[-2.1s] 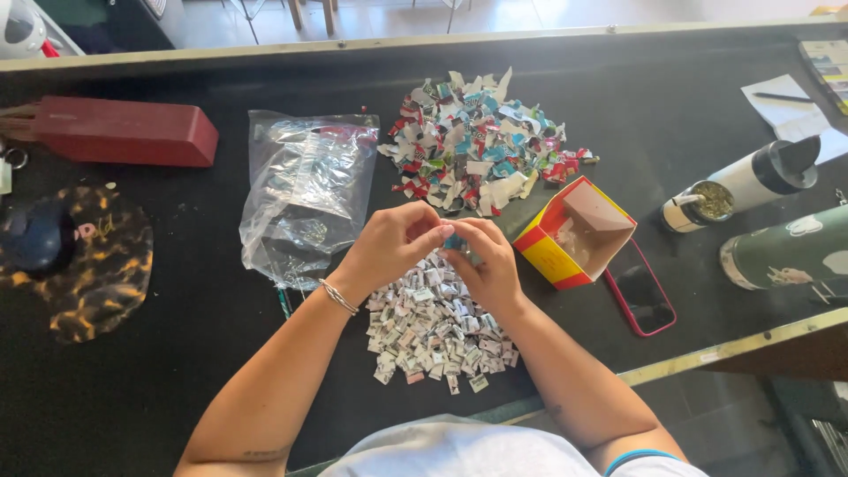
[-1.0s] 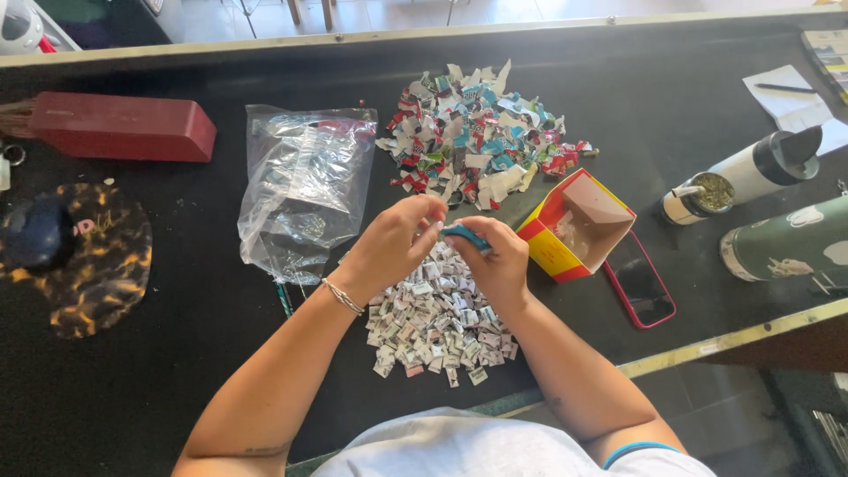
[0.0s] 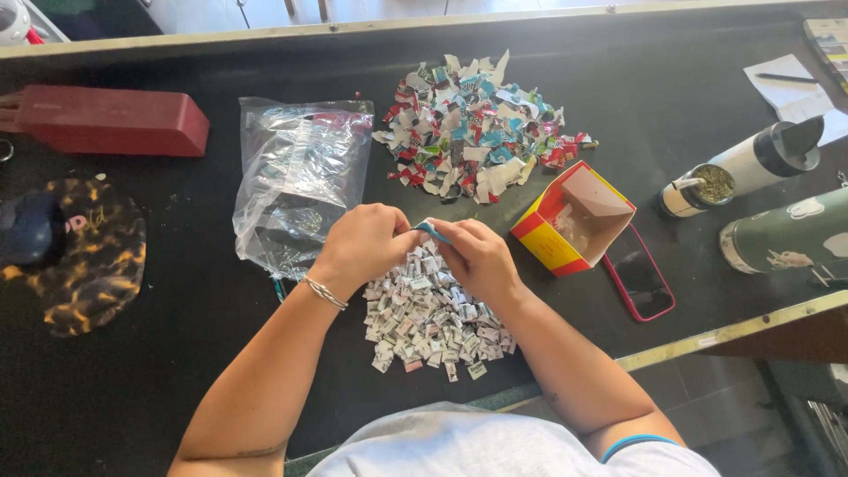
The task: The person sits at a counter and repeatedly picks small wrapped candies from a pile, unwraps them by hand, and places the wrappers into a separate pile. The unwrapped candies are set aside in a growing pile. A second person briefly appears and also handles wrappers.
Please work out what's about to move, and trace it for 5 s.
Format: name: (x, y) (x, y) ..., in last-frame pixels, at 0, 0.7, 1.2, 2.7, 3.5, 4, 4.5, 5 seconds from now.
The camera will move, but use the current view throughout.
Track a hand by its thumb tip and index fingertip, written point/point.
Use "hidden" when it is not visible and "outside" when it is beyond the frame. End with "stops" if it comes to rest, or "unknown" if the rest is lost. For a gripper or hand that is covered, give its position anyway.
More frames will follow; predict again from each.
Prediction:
blue gum packet: (432, 232) (464, 245) (461, 269) (445, 221) (442, 243) (460, 266) (487, 238) (465, 240)
left hand: (418, 238)/(408, 254) (409, 258)/(404, 258) (395, 243)/(387, 241) (432, 215)/(433, 197) (430, 237)/(430, 237) (440, 233)/(441, 242) (412, 195)/(425, 190) (429, 199)/(434, 197)
right hand: (438, 241)/(428, 225) (443, 243)/(432, 231) (424, 277)/(429, 273) (435, 235)/(425, 223) (427, 251)/(424, 250) (454, 277)/(442, 290) (506, 218)/(481, 258) (483, 216)/(460, 264)

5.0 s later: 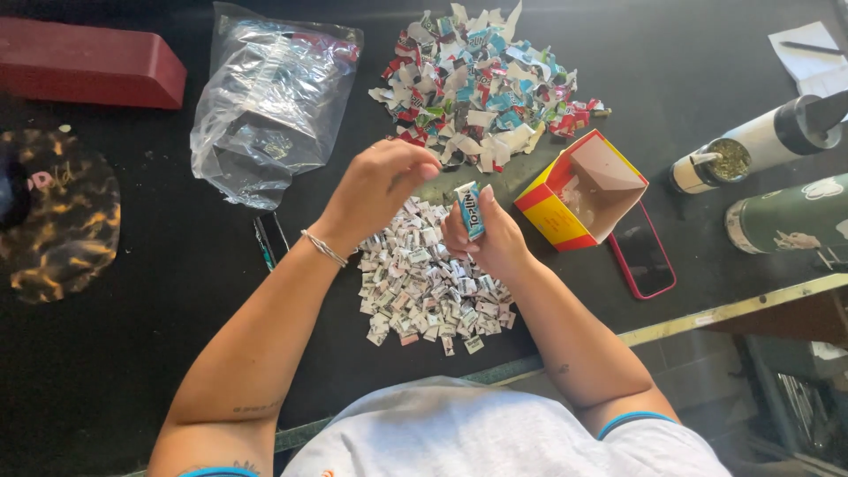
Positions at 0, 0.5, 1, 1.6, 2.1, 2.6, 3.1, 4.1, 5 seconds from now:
blue gum packet: (470, 212) (438, 190) (444, 214) (443, 206) (404, 171) (458, 202) (473, 198) (421, 202) (428, 196)
torn blue wrapper piece: hidden hidden hidden hidden hidden hidden hidden (487, 220) (474, 164)
left hand: (435, 167)/(439, 164) (438, 179)/(440, 184) (444, 194)/(450, 208) (440, 182)/(438, 209) (402, 155)/(409, 158) (455, 205)/(475, 188) (467, 213)/(465, 186) (420, 188)/(417, 202) (421, 200)/(425, 202)
right hand: (490, 187)/(464, 237) (454, 192)/(468, 167) (461, 195)/(458, 196) (447, 214)/(450, 210) (427, 258)/(440, 256) (464, 208)/(450, 219) (490, 198)/(467, 214) (476, 213)/(468, 236) (487, 156)/(487, 141)

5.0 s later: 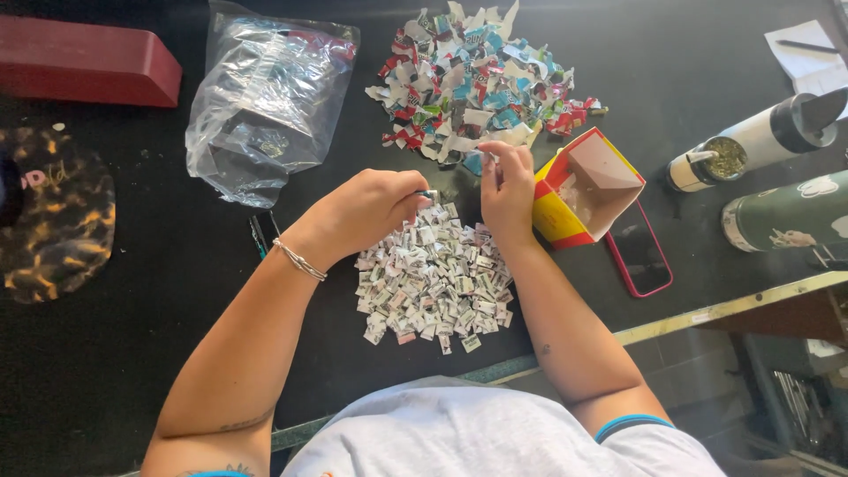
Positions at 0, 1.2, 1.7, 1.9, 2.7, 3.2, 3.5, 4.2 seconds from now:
blue gum packet: (427, 195) (436, 216) (447, 200) (450, 203) (448, 196) stops
left hand: (419, 199)/(423, 201) (430, 221)/(433, 199) (435, 205)/(439, 195) (436, 206)/(437, 205) (438, 172)/(448, 197) (442, 173)/(447, 199) (446, 177)/(449, 200) (441, 191)/(433, 204)
right hand: (486, 155)/(485, 140) (450, 217)/(436, 216) (470, 205)/(455, 208) (450, 209)/(457, 209) (459, 217)/(447, 214) (475, 189)/(467, 188) (457, 198)/(453, 197) (462, 188)/(455, 183)

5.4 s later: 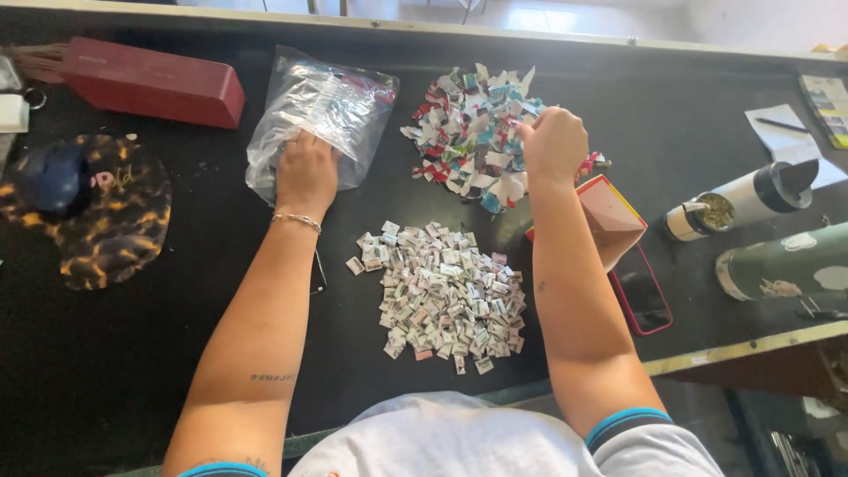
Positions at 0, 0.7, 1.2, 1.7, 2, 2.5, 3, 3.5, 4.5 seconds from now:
blue gum packet: hidden hidden hidden (447, 225) (477, 232) (484, 269) (498, 277) (500, 275) (488, 270)
clear plastic bag: (322, 122) (323, 119) (321, 131) (320, 152) stops
left hand: (338, 154)/(324, 148) (346, 113)/(339, 122) (309, 165)/(314, 169) (447, 216)/(444, 199) (479, 218)/(485, 214) (473, 237)/(455, 248) (478, 252)/(467, 264) (480, 252)/(471, 257) (471, 248)/(480, 253)
right hand: (520, 132)/(532, 131) (490, 226)/(495, 214) (479, 226)/(481, 221) (457, 250)/(456, 213) (476, 237)/(468, 229) (487, 248)/(472, 267) (495, 259)/(493, 285) (499, 269)/(505, 295) (488, 252)/(483, 285)

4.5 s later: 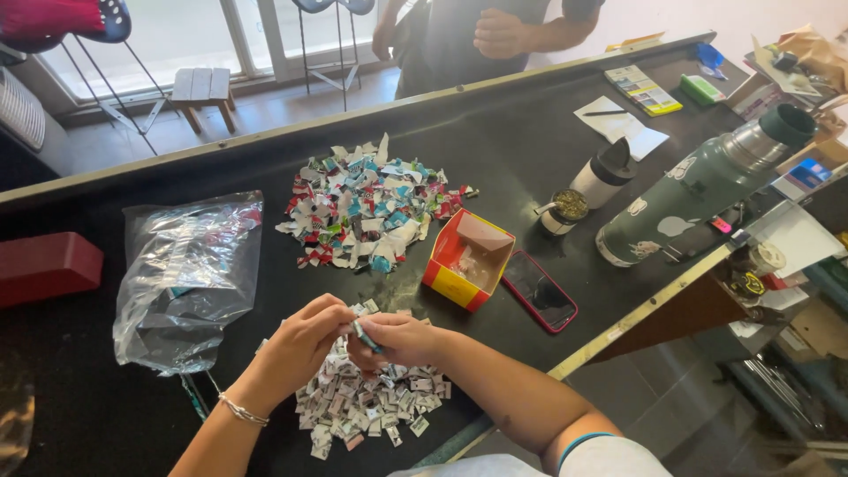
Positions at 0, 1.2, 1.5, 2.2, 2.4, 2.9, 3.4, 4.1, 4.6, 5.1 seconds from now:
blue gum packet: (367, 339) (360, 332) (367, 295) (348, 339) (342, 341) (340, 345) (339, 320) (349, 317) (356, 359) (337, 349)
left hand: (343, 325)/(354, 327) (325, 219)/(338, 195) (349, 275)/(357, 269) (333, 334)/(332, 327) (327, 334)/(325, 330) (328, 336)/(320, 344) (316, 321)/(318, 322) (325, 337)/(328, 322) (329, 352)/(336, 350) (317, 338)/(321, 343)
right hand: (361, 323)/(370, 354) (356, 322)/(361, 339) (365, 304)/(360, 302) (294, 83)/(309, 65) (275, 143)/(237, 190) (294, 41)/(277, 106) (322, 335)/(325, 337) (355, 317)/(353, 329) (350, 353)/(353, 369) (337, 349)/(325, 338)

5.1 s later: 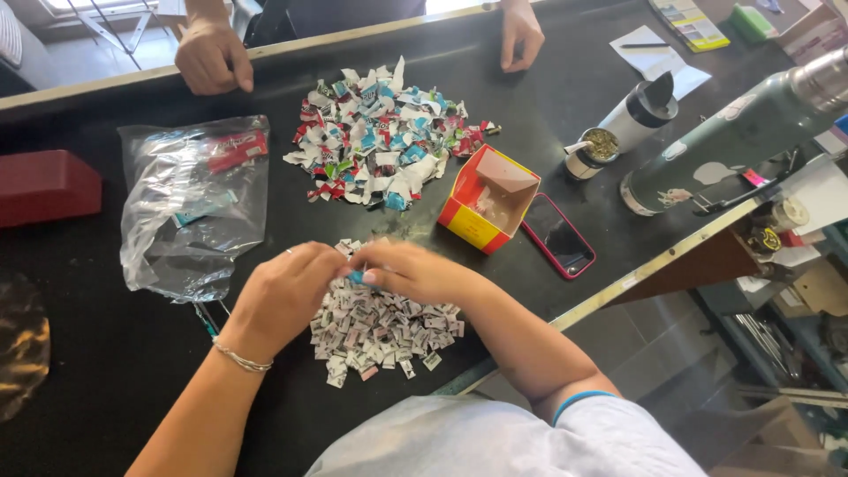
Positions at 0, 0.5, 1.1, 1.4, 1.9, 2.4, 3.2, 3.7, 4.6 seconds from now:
blue gum packet: (358, 276) (329, 258) (340, 273) (340, 283) (334, 277) (344, 278) (343, 279) (342, 279) (331, 273)
yellow and red cardboard box: (489, 200) (506, 245) (495, 277) stops
small coin: hidden (461, 173) (461, 173) (478, 162) (500, 147) (518, 135) (529, 139) (528, 145) (484, 165)
left hand: (338, 263)/(342, 268) (299, 250)/(300, 249) (313, 265)/(314, 264) (318, 276)/(317, 276) (311, 267)/(308, 267) (321, 269)/(319, 269) (320, 271)/(318, 271) (320, 270)/(317, 270) (307, 268)/(305, 268)
right hand: (358, 275)/(344, 265) (544, 284)/(539, 282) (533, 246)/(521, 239) (472, 179)/(472, 166) (491, 161)/(493, 159) (520, 139)/(517, 135) (528, 146)/(534, 139) (525, 149)/(527, 141) (549, 286)/(515, 232)

